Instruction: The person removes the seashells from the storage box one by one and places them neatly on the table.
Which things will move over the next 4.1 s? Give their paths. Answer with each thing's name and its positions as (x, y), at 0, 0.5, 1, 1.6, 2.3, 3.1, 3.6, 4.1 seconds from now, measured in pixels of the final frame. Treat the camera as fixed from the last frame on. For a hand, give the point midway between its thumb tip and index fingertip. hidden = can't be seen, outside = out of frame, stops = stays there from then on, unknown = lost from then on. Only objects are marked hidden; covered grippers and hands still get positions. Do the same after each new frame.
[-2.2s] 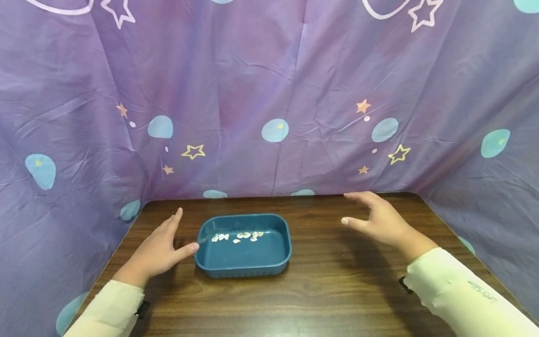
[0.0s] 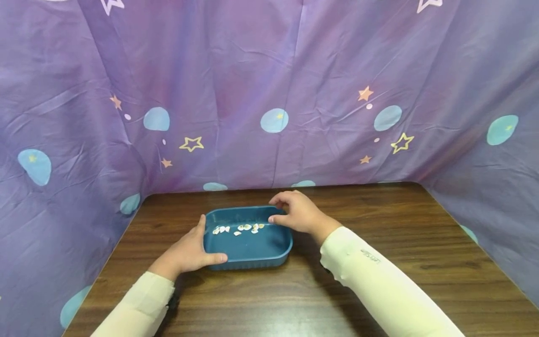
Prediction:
right hand: (278, 211) (268, 216) (261, 222) (261, 227) (263, 232) (265, 233) stops

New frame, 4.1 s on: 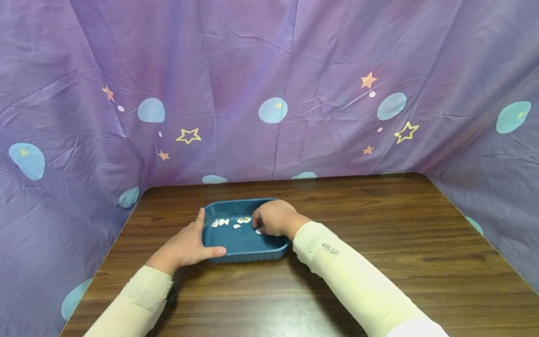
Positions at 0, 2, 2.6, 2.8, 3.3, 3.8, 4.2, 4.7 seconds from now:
small white seashell: (259, 232) (257, 234) (255, 231) (253, 229) (251, 218) (265, 199) (283, 197) (300, 203)
right hand: (266, 229) (267, 232) (265, 230) (264, 227) (262, 218) (275, 200) (292, 198) (309, 204)

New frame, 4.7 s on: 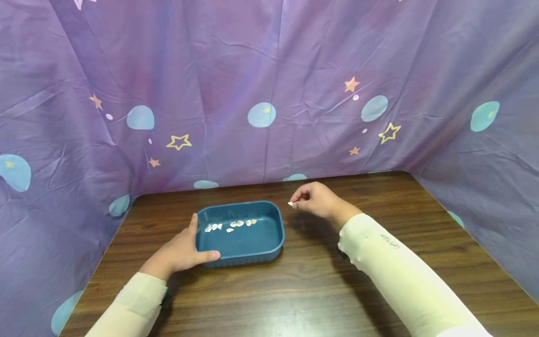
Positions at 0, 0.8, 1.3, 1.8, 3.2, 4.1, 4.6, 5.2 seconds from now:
small white seashell: (291, 204) (296, 215) (296, 221) (296, 222) hidden hidden hidden hidden
right hand: (300, 204) (305, 216) (307, 221) (306, 222) (267, 212) (263, 217) (262, 220) (262, 222)

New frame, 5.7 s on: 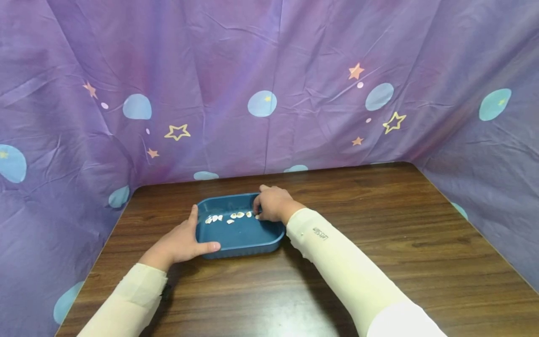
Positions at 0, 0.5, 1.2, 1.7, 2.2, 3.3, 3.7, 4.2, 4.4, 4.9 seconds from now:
small cream seashell: (257, 216) (259, 219) (258, 220) (258, 221) (258, 221) (257, 220) (256, 219) (253, 214) (253, 209) (265, 199)
right hand: (266, 217) (267, 218) (265, 219) (266, 220) (267, 220) (267, 220) (265, 219) (263, 213) (263, 208) (275, 199)

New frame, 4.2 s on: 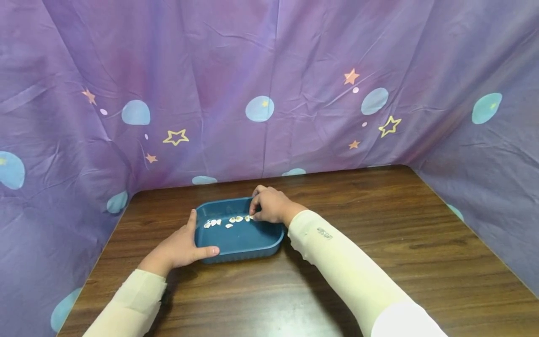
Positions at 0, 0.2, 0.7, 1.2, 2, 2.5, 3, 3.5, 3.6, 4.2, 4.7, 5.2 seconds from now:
small cream seashell: (251, 217) (252, 212) (264, 202) (285, 200) (304, 204) (308, 208) (307, 213) stops
right hand: (261, 217) (262, 211) (273, 202) (294, 200) (312, 204) (316, 208) (316, 213) (315, 215) (314, 215) (303, 206) (273, 202) (258, 212)

